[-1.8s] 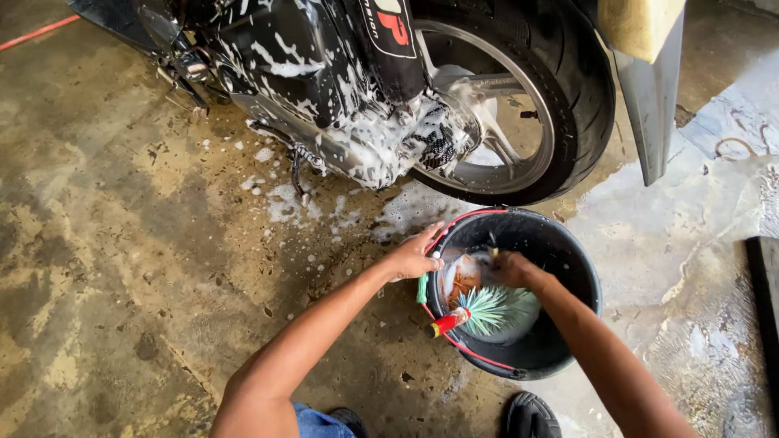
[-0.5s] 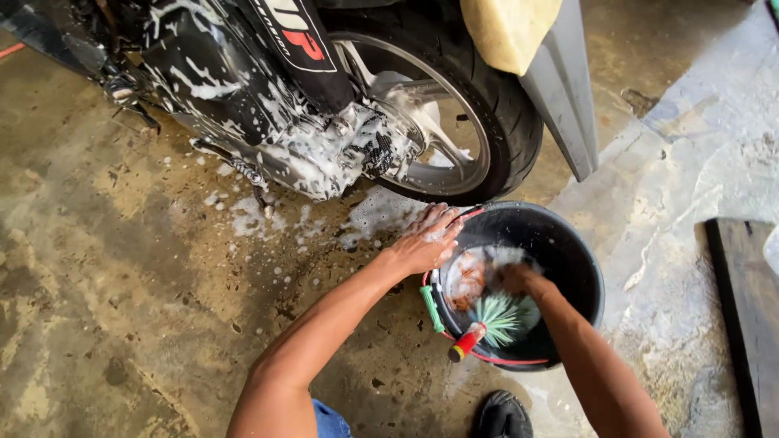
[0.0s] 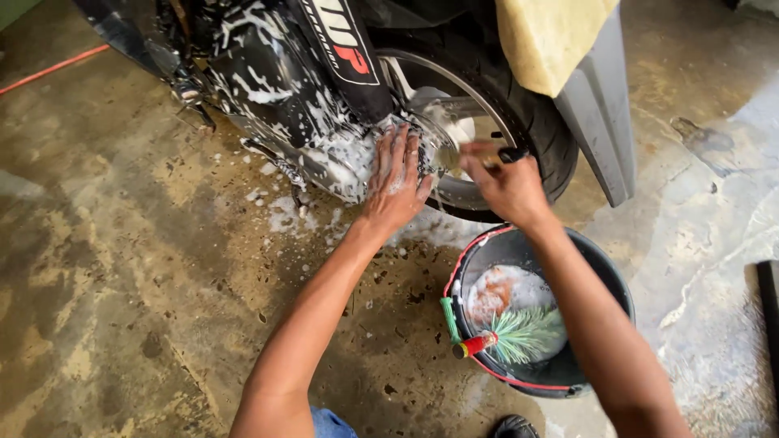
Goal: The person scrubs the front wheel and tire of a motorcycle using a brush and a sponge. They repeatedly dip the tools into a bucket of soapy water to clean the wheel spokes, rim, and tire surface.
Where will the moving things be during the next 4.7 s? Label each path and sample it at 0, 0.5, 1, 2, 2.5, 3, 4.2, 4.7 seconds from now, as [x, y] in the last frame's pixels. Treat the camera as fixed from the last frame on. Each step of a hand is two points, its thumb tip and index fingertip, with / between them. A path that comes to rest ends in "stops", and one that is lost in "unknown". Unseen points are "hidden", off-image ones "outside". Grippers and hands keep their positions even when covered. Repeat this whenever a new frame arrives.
wooden paintbrush with black handle tip: [493, 155] [462, 128] [460, 150] [470, 229] [484, 188] [433, 135] [455, 159] [442, 138]
left hand: [428, 173]/[413, 136] [432, 176]/[422, 132] [423, 185]/[423, 148] [417, 180]/[424, 145] [414, 180]/[420, 139] [417, 180]/[405, 115] [391, 190]/[398, 146] [386, 192]/[398, 153]
right hand: [459, 161]/[455, 150] [442, 137]/[439, 134] [453, 146]/[451, 138] [461, 230]/[456, 229] [473, 183]/[472, 194] [424, 133]/[427, 120] [445, 137]/[448, 127] [431, 134]/[431, 123]

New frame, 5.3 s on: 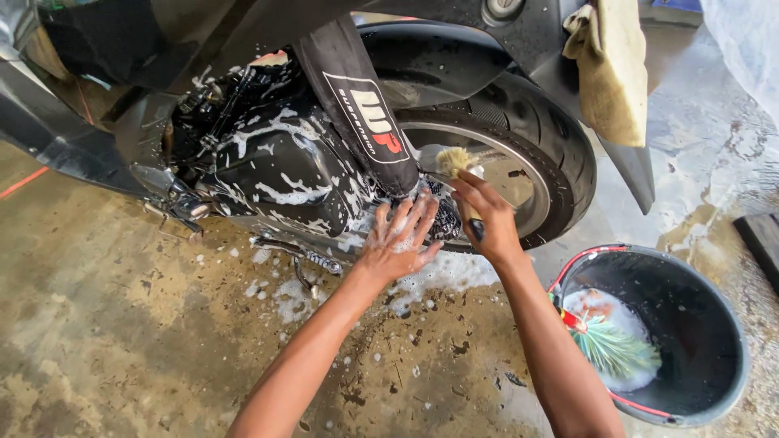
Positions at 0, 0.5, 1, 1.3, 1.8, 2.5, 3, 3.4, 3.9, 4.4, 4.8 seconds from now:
wooden paintbrush with black handle tip: [465, 192] [516, 201] [500, 186] [480, 184] [480, 182] [470, 191] [481, 187] [488, 188] [477, 191] [477, 180] [492, 203]
left hand: [441, 244]/[435, 202] [443, 249]/[433, 202] [441, 249]/[432, 202] [437, 240]/[423, 207] [425, 230]/[419, 201] [432, 237]/[428, 198] stops
right hand: [453, 197]/[446, 185] [505, 183]/[509, 168] [479, 184]/[481, 174] [470, 186]/[469, 181] [469, 186]/[469, 177] [457, 189]/[457, 179] [468, 184]/[466, 178] [467, 182]/[464, 174] [459, 189]/[460, 180] [457, 180]/[456, 168] [482, 193]/[481, 184]

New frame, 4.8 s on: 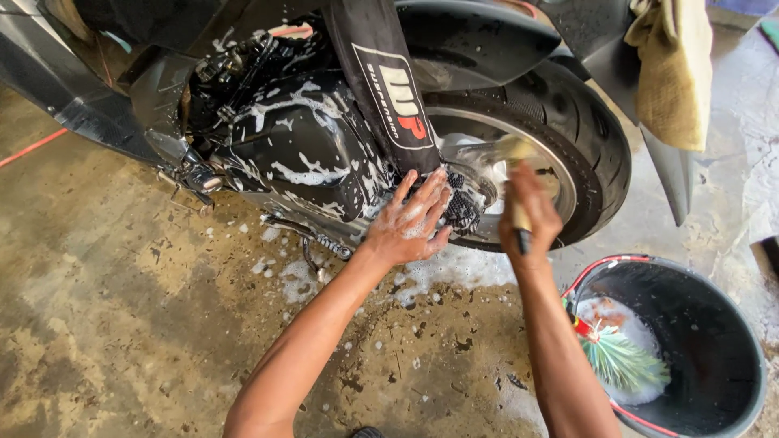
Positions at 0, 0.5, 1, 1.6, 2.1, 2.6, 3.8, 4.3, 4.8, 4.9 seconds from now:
wooden paintbrush with black handle tip: [517, 195] [496, 179] [502, 179] [503, 164] [494, 165] [501, 178] [547, 207] [527, 206] [530, 201] [549, 201]
left hand: [450, 227]/[447, 187] [450, 229]/[444, 188] [448, 228]/[445, 187] [446, 228]/[444, 189] [447, 234]/[445, 192] [445, 226]/[443, 190] [466, 139]/[497, 110] [474, 129]/[505, 94] [468, 136]/[509, 106] [467, 133]/[495, 103]
right hand: [508, 183]/[508, 173] [485, 176]/[483, 163] [486, 173]/[486, 166] [479, 168]/[476, 168] [482, 172]/[483, 172] [485, 185]/[484, 176] [532, 196]/[537, 186] [506, 191]/[508, 180] [505, 183]/[508, 172] [537, 183]/[539, 172]

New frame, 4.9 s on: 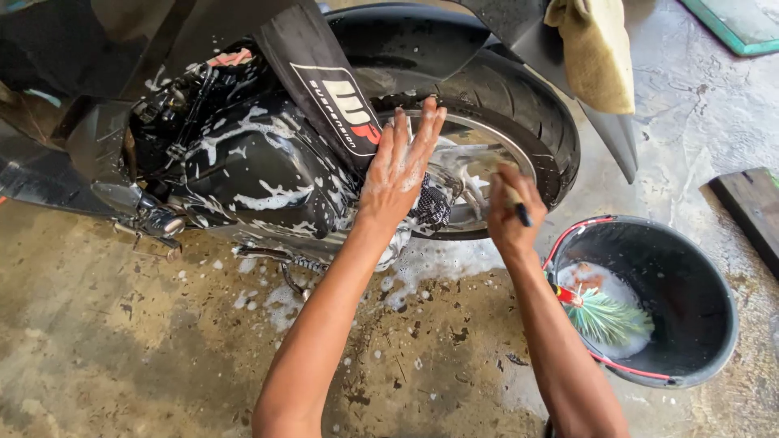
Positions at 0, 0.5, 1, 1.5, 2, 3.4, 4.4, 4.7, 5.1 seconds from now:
wooden paintbrush with black handle tip: [509, 192] [484, 189] [516, 189] [466, 178] [467, 173] [475, 171] [461, 177] [468, 189] [487, 192]
left hand: [418, 141]/[439, 108] [418, 146]/[436, 111] [413, 141]/[432, 108] [425, 157]/[423, 120] [424, 229]/[411, 188] [417, 235]/[411, 195] stops
right hand: [494, 176]/[495, 166] [472, 176]/[472, 166] [498, 178]/[500, 164] [449, 177]/[449, 165] [453, 173]/[452, 162] [448, 167]/[451, 157] [436, 176]/[437, 165] [443, 184]/[444, 176] [469, 192]/[471, 182]

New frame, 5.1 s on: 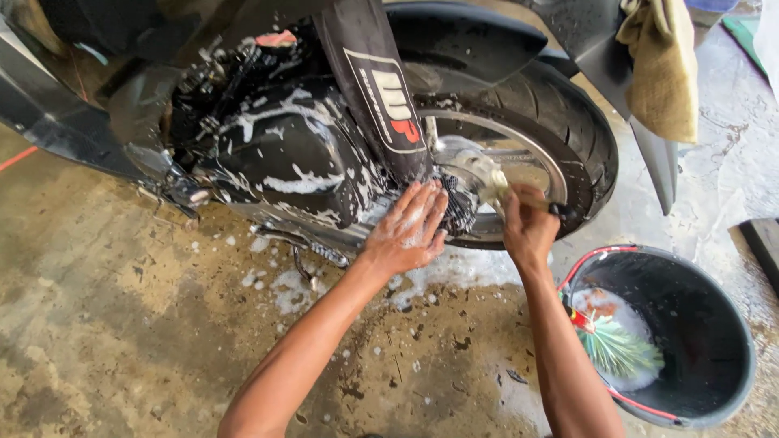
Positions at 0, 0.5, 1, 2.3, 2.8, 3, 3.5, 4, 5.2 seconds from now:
wooden paintbrush with black handle tip: [526, 197] [485, 180] [518, 172] [519, 191] [501, 198] [495, 181] [511, 193] [505, 184] [560, 208]
right hand: [507, 195]/[510, 185] [471, 176]/[473, 165] [503, 165]/[502, 159] [496, 184]/[500, 173] [480, 189]/[483, 179] [489, 181]/[485, 180] [492, 185]/[493, 174] [489, 181]/[491, 172] [536, 188]/[547, 176]

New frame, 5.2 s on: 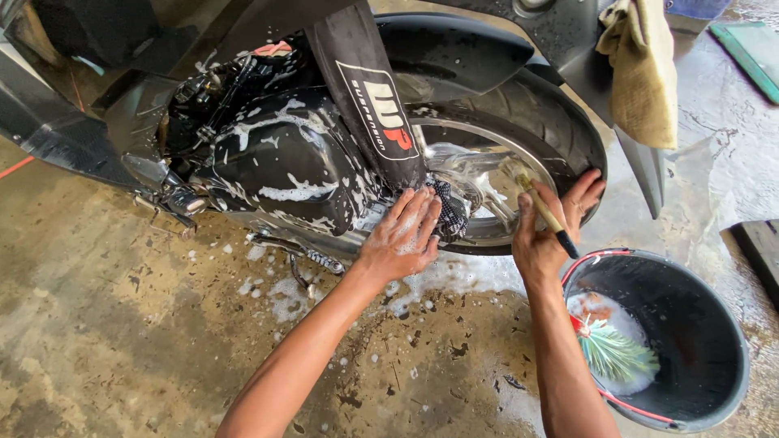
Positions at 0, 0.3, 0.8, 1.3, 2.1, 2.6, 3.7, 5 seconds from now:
wooden paintbrush with black handle tip: [544, 212] [508, 203] [482, 202] [495, 176] [495, 195] [531, 196] [479, 187] [529, 208]
right hand: [520, 193]/[531, 181] [482, 180]/[487, 169] [466, 192]/[466, 185] [489, 173]/[487, 163] [484, 192]/[480, 182] [514, 177]/[516, 168] [474, 197]/[472, 177] [517, 186]/[521, 177]

